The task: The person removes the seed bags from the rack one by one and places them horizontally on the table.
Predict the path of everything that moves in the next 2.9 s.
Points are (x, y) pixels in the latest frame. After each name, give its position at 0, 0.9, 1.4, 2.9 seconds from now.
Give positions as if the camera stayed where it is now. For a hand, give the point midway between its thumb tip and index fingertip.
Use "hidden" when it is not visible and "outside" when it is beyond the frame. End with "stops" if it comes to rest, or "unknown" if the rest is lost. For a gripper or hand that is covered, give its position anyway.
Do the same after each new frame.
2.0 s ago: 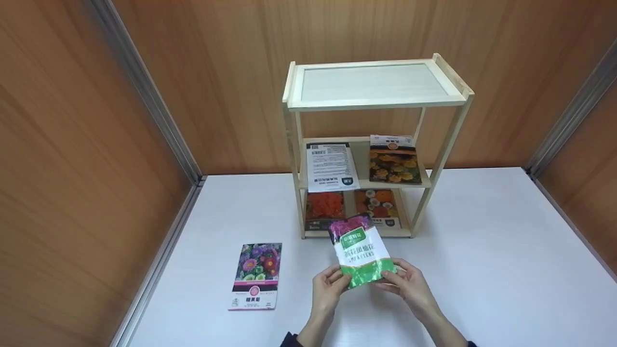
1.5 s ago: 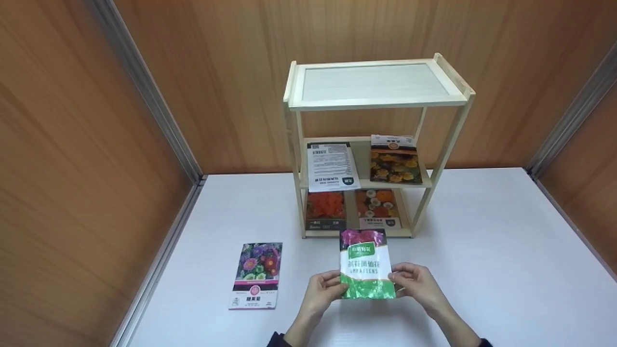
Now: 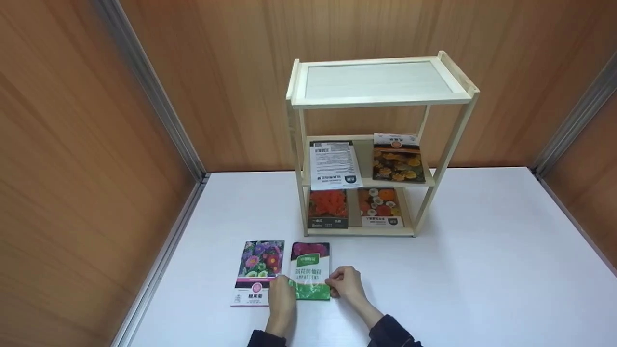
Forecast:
left hand: (285, 287) (288, 281) (312, 244) (328, 168)
right hand: (324, 282) (326, 281) (348, 252) (349, 162)

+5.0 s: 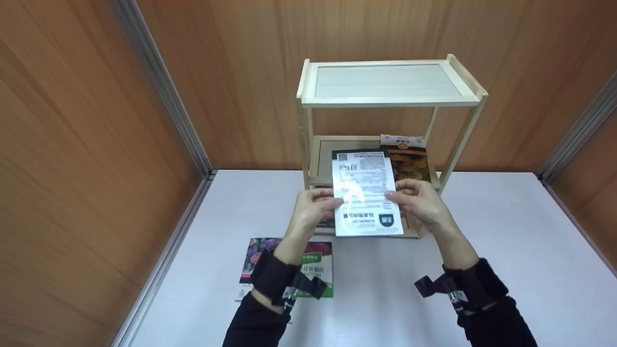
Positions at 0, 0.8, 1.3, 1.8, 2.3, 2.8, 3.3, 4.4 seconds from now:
yellow sunflower seed bag: (365, 192) (372, 240) (369, 255) (365, 250) (373, 242) (368, 246) (373, 238) (362, 237)
left hand: (335, 197) (343, 247) (342, 260) (345, 255) (355, 260) (358, 262) (347, 250) (334, 246)
right hand: (382, 194) (388, 242) (385, 256) (382, 251) (371, 248) (378, 251) stops

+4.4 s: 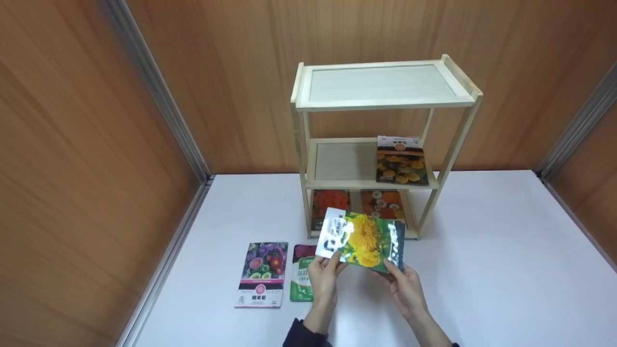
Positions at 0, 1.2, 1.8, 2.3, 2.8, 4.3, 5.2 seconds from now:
yellow sunflower seed bag: (361, 240) (361, 249) (362, 247) (368, 256) (366, 262) (362, 275) (365, 276)
left hand: (333, 250) (345, 261) (347, 268) (347, 276) (341, 277) (337, 286) (350, 253)
right hand: (381, 256) (390, 261) (384, 266) (389, 275) (385, 284) (380, 294) (397, 250)

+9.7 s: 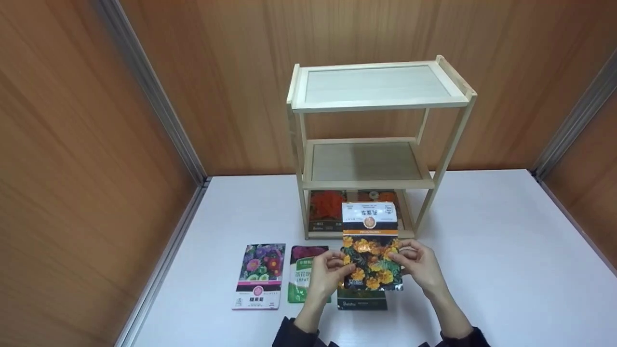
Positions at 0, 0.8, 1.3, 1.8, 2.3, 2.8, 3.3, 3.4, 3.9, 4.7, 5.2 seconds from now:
orange marigold seed bag: (371, 246) (368, 257) (367, 250) (365, 247) (371, 258) (371, 268) (367, 254) (366, 249) (355, 247) (362, 260) (368, 273)
left hand: (346, 263) (345, 271) (351, 272) (348, 271) (346, 273) (340, 278) (338, 261) (340, 259) (351, 264) (348, 274) (348, 281)
right hand: (387, 252) (383, 263) (380, 260) (377, 260) (399, 252) (405, 264) (401, 260) (399, 259) (386, 261) (389, 270) (398, 276)

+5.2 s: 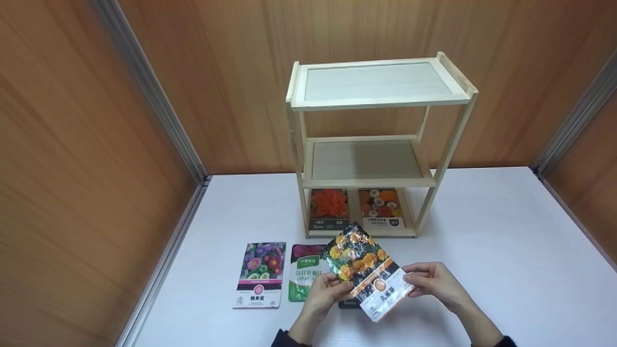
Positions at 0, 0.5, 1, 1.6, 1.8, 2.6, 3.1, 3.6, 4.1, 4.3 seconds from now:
orange marigold seed bag: (368, 272) (377, 254) (389, 257) (408, 268) (411, 272) (414, 277) (415, 277) (413, 266) stops
left hand: (348, 279) (355, 272) (363, 279) (384, 288) (389, 290) (393, 297) (389, 289) (352, 260) (330, 223) unknown
right hand: (398, 275) (404, 269) (412, 278) (430, 291) (435, 294) (440, 303) (438, 298) (396, 274) (360, 232) unknown

